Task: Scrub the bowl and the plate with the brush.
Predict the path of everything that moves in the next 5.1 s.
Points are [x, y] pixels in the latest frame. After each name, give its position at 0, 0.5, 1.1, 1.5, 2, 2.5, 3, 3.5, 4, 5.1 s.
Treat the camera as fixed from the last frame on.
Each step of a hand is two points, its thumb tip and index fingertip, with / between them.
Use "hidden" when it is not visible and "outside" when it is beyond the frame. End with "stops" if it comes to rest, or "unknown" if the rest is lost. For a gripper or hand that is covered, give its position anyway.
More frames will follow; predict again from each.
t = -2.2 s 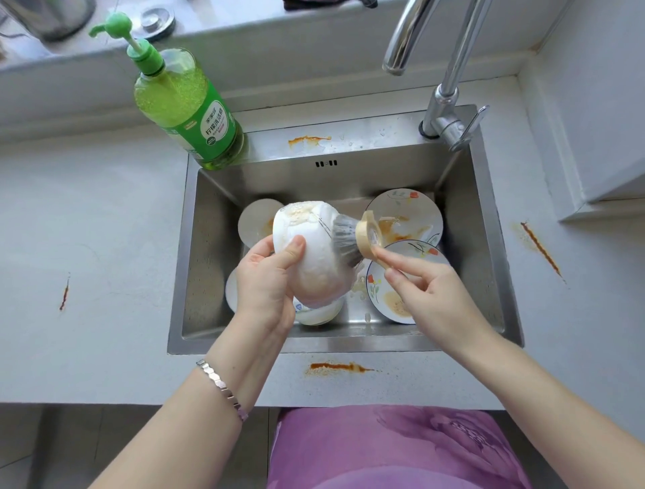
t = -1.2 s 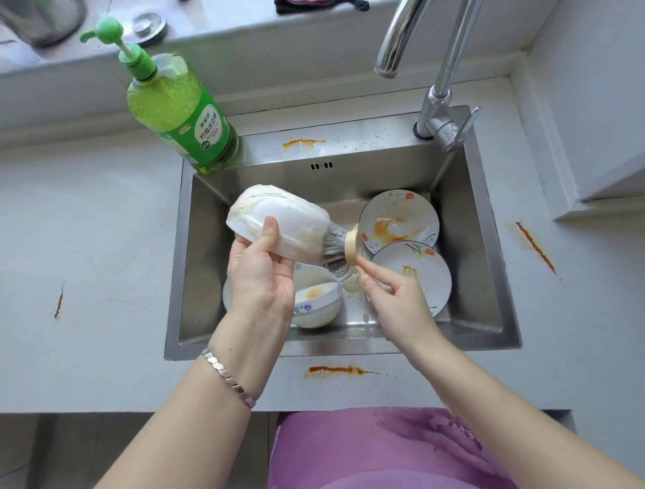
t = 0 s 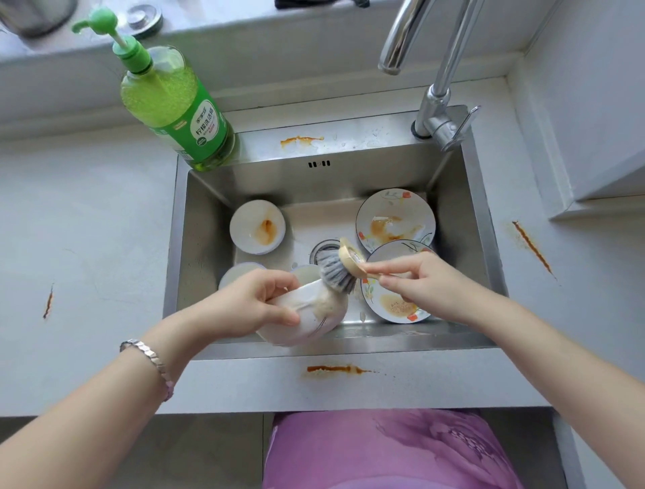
dish brush with beige handle: [350, 261] [363, 243] [385, 245] [354, 236] [333, 231] [330, 236] [337, 206] [395, 228] [360, 282] [321, 292]
small white bowl: [304, 312] [283, 266] [309, 223] [302, 221] stops
blue-rimmed white bowl: [257, 227] [257, 227] [257, 227] [257, 227] [253, 227] [256, 231] [281, 246] [349, 282] [341, 278] [342, 279]
left hand: [306, 322]/[302, 310] [281, 287]/[282, 284] [314, 245]/[310, 244] [295, 251]/[298, 251] [239, 235]/[222, 233] [236, 243]/[227, 229] [240, 257]/[236, 227] [312, 289]/[299, 253] [308, 283]/[301, 237] [303, 282]/[310, 239]
right hand: [378, 275]/[354, 261] [375, 263]/[364, 248] [385, 261]/[386, 246] [359, 252]/[355, 237] [337, 246]/[334, 231] [334, 251]/[330, 236] [317, 226]/[339, 210] [387, 279]/[381, 240] [418, 327]/[366, 296] [351, 298]/[313, 289]

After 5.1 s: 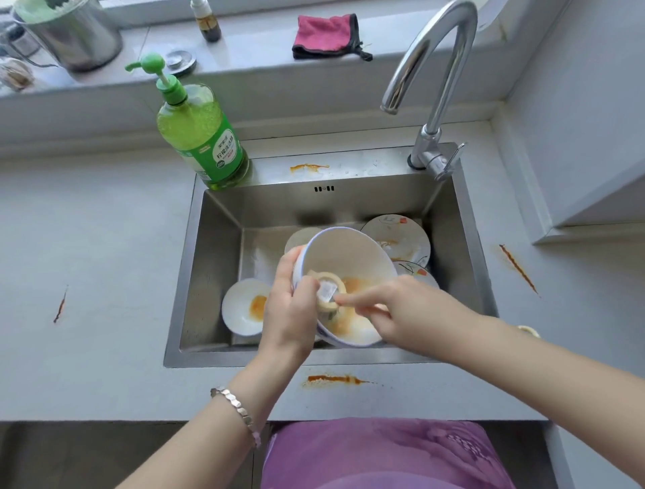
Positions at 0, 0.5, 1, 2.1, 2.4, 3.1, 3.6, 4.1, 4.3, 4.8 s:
dish brush with beige handle: [328, 292] [350, 268] [350, 260] [346, 274] [374, 228] [405, 342] [329, 283] [332, 299] [324, 301] [355, 261]
blue-rimmed white bowl: [346, 285] [335, 269] [337, 281] [316, 277] [325, 295] [328, 229] [342, 267] [321, 273] [331, 279] [338, 289]
left hand: [313, 282]/[319, 246] [304, 256]/[307, 231] [306, 269]/[316, 233] [283, 261]/[292, 233] [290, 272]/[303, 251] [321, 244]/[274, 219] [317, 246]/[311, 226] [294, 250]/[295, 233] [304, 254]/[305, 237] [313, 255]/[311, 239]
right hand: [354, 298]/[321, 289] [381, 269]/[345, 259] [375, 265]/[345, 263] [379, 278]/[343, 271] [382, 254]/[373, 228] [359, 254]/[363, 229] [348, 300]/[324, 291] [354, 304]/[331, 302] [350, 310]/[324, 307] [400, 286]/[368, 273]

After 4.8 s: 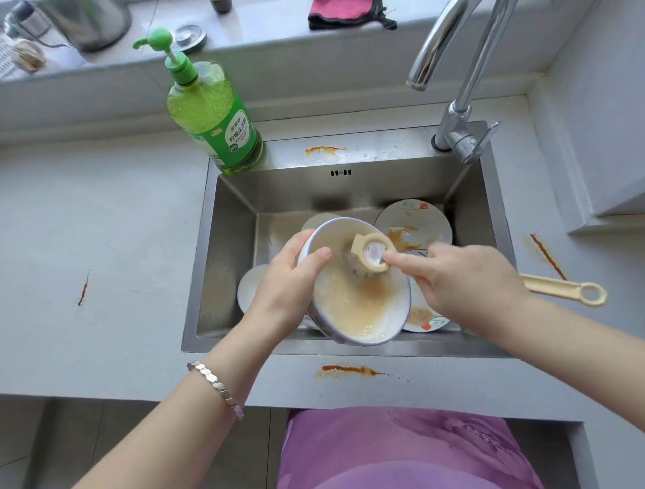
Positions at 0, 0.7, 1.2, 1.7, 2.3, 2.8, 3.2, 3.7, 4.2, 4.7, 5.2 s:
dish brush with beige handle: [374, 253] [365, 280] [376, 255] [353, 245] [438, 298] [455, 345] [429, 232] [400, 248] [417, 238] [440, 231] [428, 228]
blue-rimmed white bowl: [355, 281] [346, 271] [354, 283] [365, 282] [365, 268] [382, 288] [374, 261] [358, 275] [357, 276] [362, 247] [381, 291]
left hand: [330, 248]/[327, 229] [325, 235]/[324, 224] [320, 239]/[334, 240] [329, 233]/[341, 236] [317, 241]/[332, 231] [364, 275]/[350, 240] [377, 289]/[372, 292] [358, 294]/[357, 274] [350, 299]/[353, 277] [352, 292]/[341, 266] [360, 274]/[362, 274]
right hand: [422, 280]/[387, 266] [397, 284]/[359, 267] [418, 281]/[385, 267] [393, 264]/[362, 256] [421, 252]/[407, 254] [412, 279]/[405, 269] [417, 243]/[416, 235] [424, 277]/[400, 253] [434, 261]/[411, 242] [404, 298]/[421, 234] [417, 329]/[413, 236]

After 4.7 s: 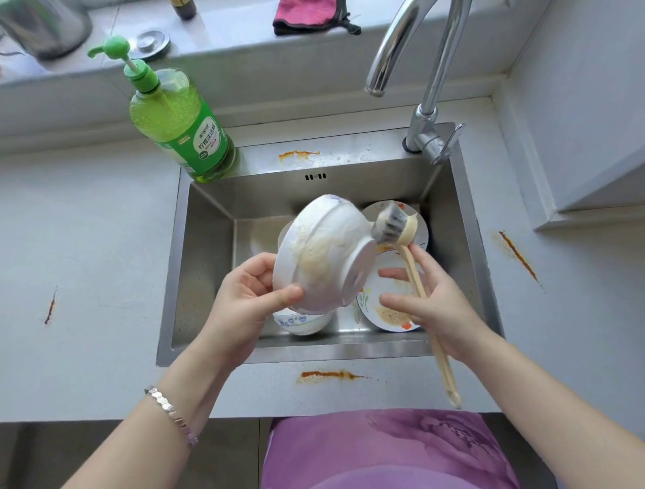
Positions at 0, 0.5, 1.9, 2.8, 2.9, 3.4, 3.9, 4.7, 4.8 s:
dish brush with beige handle: [405, 234] [392, 231] [374, 240] [390, 221] [364, 227] [343, 264] [362, 252] [382, 241] [374, 244]
blue-rimmed white bowl: [324, 254] [347, 296] [320, 294] [346, 293] [339, 308] [306, 283] [316, 292] [305, 236] [296, 230]
left hand: [315, 300]/[304, 274] [320, 282]/[327, 280] [311, 317]/[312, 296] [311, 283]/[323, 279] [342, 301]/[337, 292] [314, 292]/[311, 270] [313, 315]/[313, 290] [288, 248]/[281, 231] [281, 230]/[275, 222]
right hand: [373, 302]/[389, 237] [383, 333]/[380, 239] [391, 265]/[368, 244] [387, 332]/[375, 231] [377, 330]/[364, 228] [367, 295]/[342, 270] [383, 277]/[357, 257] [394, 264]/[379, 245] [385, 271]/[373, 247]

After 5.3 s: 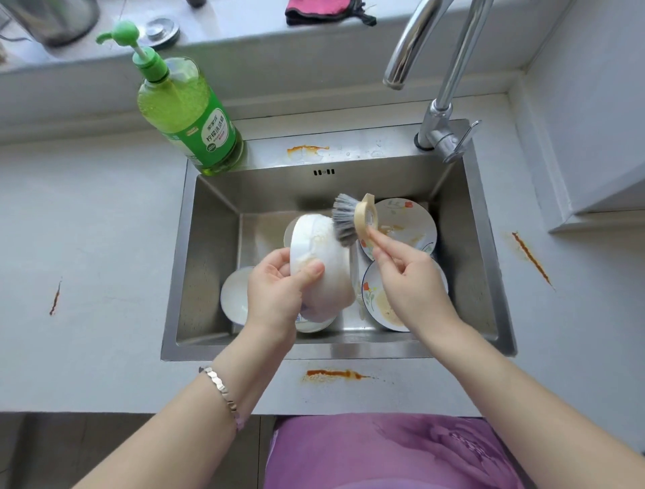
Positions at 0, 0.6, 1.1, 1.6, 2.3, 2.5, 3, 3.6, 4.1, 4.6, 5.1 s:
dish brush with beige handle: [364, 219] [381, 231] [366, 253] [324, 268] [332, 266] [326, 255] [418, 231] [370, 287] [342, 284] [344, 305] [345, 278]
blue-rimmed white bowl: [321, 267] [315, 224] [293, 230] [283, 227] stops
blue-rimmed white bowl: [237, 295] [237, 295] [237, 295] [238, 282] [229, 274] [226, 266] [352, 293] [362, 304] [363, 314] [325, 309] [326, 301]
left hand: [319, 263]/[312, 252] [319, 232]/[314, 225] [295, 249]/[295, 248] [248, 274]/[246, 262] [225, 256]/[233, 257] [222, 250]/[230, 250] [330, 272]/[323, 245] [308, 248]/[311, 233] [333, 254]/[332, 240] [301, 252]/[305, 232] [302, 253]/[305, 236]
right hand: [375, 247]/[359, 221] [387, 250]/[380, 233] [372, 271]/[367, 252] [331, 287]/[322, 270] [339, 289]/[329, 270] [318, 279]/[324, 259] [405, 278]/[394, 248] [405, 288]/[371, 278] [374, 290]/[340, 278] [377, 311]/[340, 295] [373, 283]/[342, 272]

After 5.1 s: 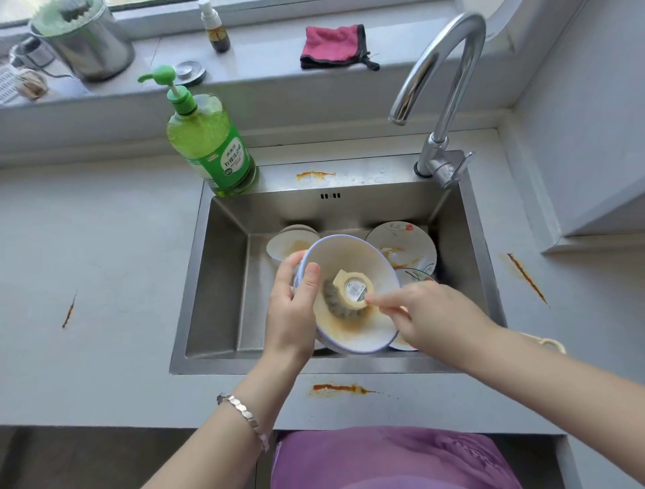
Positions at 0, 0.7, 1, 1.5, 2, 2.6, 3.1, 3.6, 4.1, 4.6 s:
dish brush with beige handle: [354, 289] [363, 308] [369, 296] [370, 277] [382, 255] [410, 368] [367, 286] [341, 323] [361, 316] [362, 288]
blue-rimmed white bowl: [349, 293] [337, 293] [335, 294] [349, 310] [357, 315] [347, 264] [325, 280] [335, 306] [324, 312] [344, 319]
left hand: [317, 264]/[318, 250] [319, 269]/[316, 249] [315, 266]/[312, 252] [327, 270]/[327, 263] [338, 257]/[350, 262] [356, 290]/[301, 262] [299, 263]/[296, 236] [315, 273]/[315, 261] [299, 276]/[300, 269] [312, 274]/[324, 273]
right hand: [380, 294]/[351, 284] [381, 316]/[361, 315] [394, 309]/[367, 300] [416, 309]/[386, 293] [385, 303]/[378, 271] [377, 284]/[382, 261] [389, 305]/[366, 296] [363, 329]/[337, 321] [384, 320]/[356, 314] [405, 310]/[374, 300]

